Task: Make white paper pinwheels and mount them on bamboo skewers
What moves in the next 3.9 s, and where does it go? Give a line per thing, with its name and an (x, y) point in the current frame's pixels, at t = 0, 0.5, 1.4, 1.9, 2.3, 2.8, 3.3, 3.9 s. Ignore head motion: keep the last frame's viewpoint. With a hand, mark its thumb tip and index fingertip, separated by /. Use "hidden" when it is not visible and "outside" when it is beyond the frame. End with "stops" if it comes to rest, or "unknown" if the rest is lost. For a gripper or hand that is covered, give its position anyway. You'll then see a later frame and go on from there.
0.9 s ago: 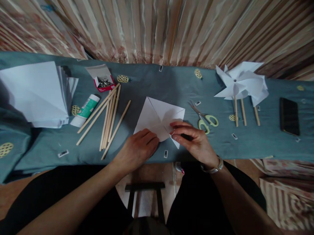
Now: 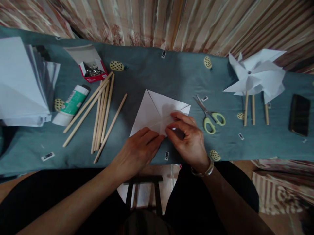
left hand: (160, 144)/(164, 139) (160, 145)/(165, 140) (161, 144)/(165, 140) (161, 144)/(164, 141) (160, 145)/(165, 140) (155, 141)/(162, 132) (140, 127)/(151, 122) (158, 150)/(159, 148)
right hand: (168, 129)/(166, 129) (169, 130)/(166, 130) (167, 130)/(159, 127) (166, 130)/(157, 126) (179, 124)/(170, 110) (182, 108)/(182, 97) (179, 122)/(181, 113) (179, 130)/(180, 123)

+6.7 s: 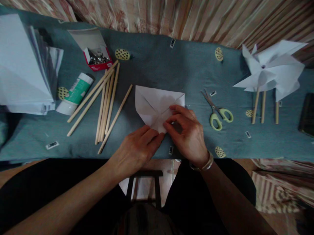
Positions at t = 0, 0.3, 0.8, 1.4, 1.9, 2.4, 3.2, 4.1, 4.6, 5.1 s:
white paper square with diagonal cuts: (159, 112) (159, 112) (159, 112) (159, 112) (158, 113) (159, 113) (158, 113) (159, 114) (154, 110) (151, 108)
left hand: (159, 142)/(163, 138) (159, 143)/(163, 137) (160, 143)/(163, 137) (162, 141)/(162, 134) (156, 134)/(159, 125) (157, 135)/(159, 126) (155, 133)/(157, 130) (160, 145)/(168, 141) (139, 126)/(147, 127) (147, 138)/(157, 136)
right hand: (168, 123)/(165, 124) (167, 123)/(165, 123) (166, 124)/(158, 119) (164, 127)/(156, 119) (165, 127)/(155, 118) (164, 127)/(155, 117) (168, 129)/(152, 119) (183, 101)/(176, 87) (188, 107)/(182, 100) (159, 122)/(148, 111)

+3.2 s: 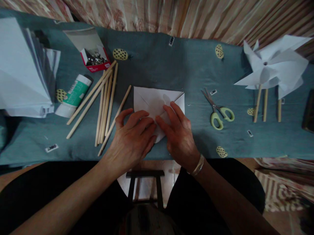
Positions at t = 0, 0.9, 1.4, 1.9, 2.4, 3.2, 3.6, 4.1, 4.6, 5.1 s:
white paper square with diagonal cuts: (158, 114) (159, 115) (153, 110) (150, 109) (149, 109) (149, 109) (149, 111) (150, 113) (150, 113) (161, 120)
left hand: (155, 134)/(158, 130) (161, 146)/(168, 142) (138, 127)/(147, 128) (147, 139)/(157, 137) (150, 144)/(159, 141) (153, 144)/(160, 140) (153, 143)/(156, 138) (156, 141)/(153, 139) (152, 142)/(151, 143) (151, 150)/(153, 148)
right hand: (168, 129)/(152, 119) (183, 100)/(176, 87) (188, 107)/(183, 100) (159, 123)/(148, 111) (153, 119)/(142, 113) (172, 110)/(166, 91) (178, 115)/(172, 102) (183, 121)/(176, 110) (187, 125)/(176, 115) (181, 142)/(176, 141)

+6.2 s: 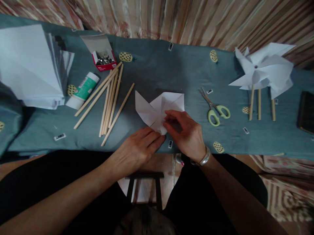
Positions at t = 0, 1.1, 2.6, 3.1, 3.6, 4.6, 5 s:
right hand: (167, 123)/(164, 114) (167, 119)/(163, 109) (164, 117)/(162, 104) (164, 116)/(172, 94) (164, 114)/(172, 91) (172, 107)/(181, 87) (176, 101)/(171, 85)

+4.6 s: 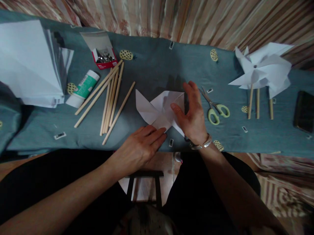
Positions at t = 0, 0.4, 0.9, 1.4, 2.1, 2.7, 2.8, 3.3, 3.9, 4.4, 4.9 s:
white paper square with diagonal cuts: (161, 113) (162, 113) (164, 110) (164, 114) (165, 115) (165, 116) (165, 115) (168, 118) stops
left hand: (158, 145)/(166, 137) (158, 143)/(166, 136) (145, 129)/(155, 127) (167, 145)/(169, 138) (163, 144)/(166, 139) (162, 143)/(164, 139) (163, 144)/(165, 140) (163, 146)/(163, 144) (167, 147)/(173, 139) stops
right hand: (172, 106)/(182, 86) (177, 100)/(172, 84) (188, 104)/(187, 89) (185, 117)/(187, 105) (203, 117)/(195, 114) (196, 126)/(186, 122) (193, 129)/(187, 119) (183, 128)/(179, 127) (175, 122)/(173, 124) stops

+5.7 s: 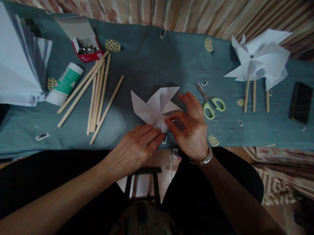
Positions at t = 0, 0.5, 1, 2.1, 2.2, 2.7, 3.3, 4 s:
left hand: (158, 143)/(164, 136) (158, 144)/(164, 136) (159, 144)/(164, 136) (160, 142)/(164, 137) (160, 142)/(164, 137) (147, 125)/(152, 118) (158, 118)/(159, 117) (158, 118)/(159, 119)
right hand: (169, 120)/(165, 122) (170, 118)/(164, 115) (168, 118)/(164, 114) (167, 122)/(159, 117) (167, 122)/(158, 117) (169, 120)/(156, 117) (169, 122)/(155, 115) (169, 121)/(154, 115)

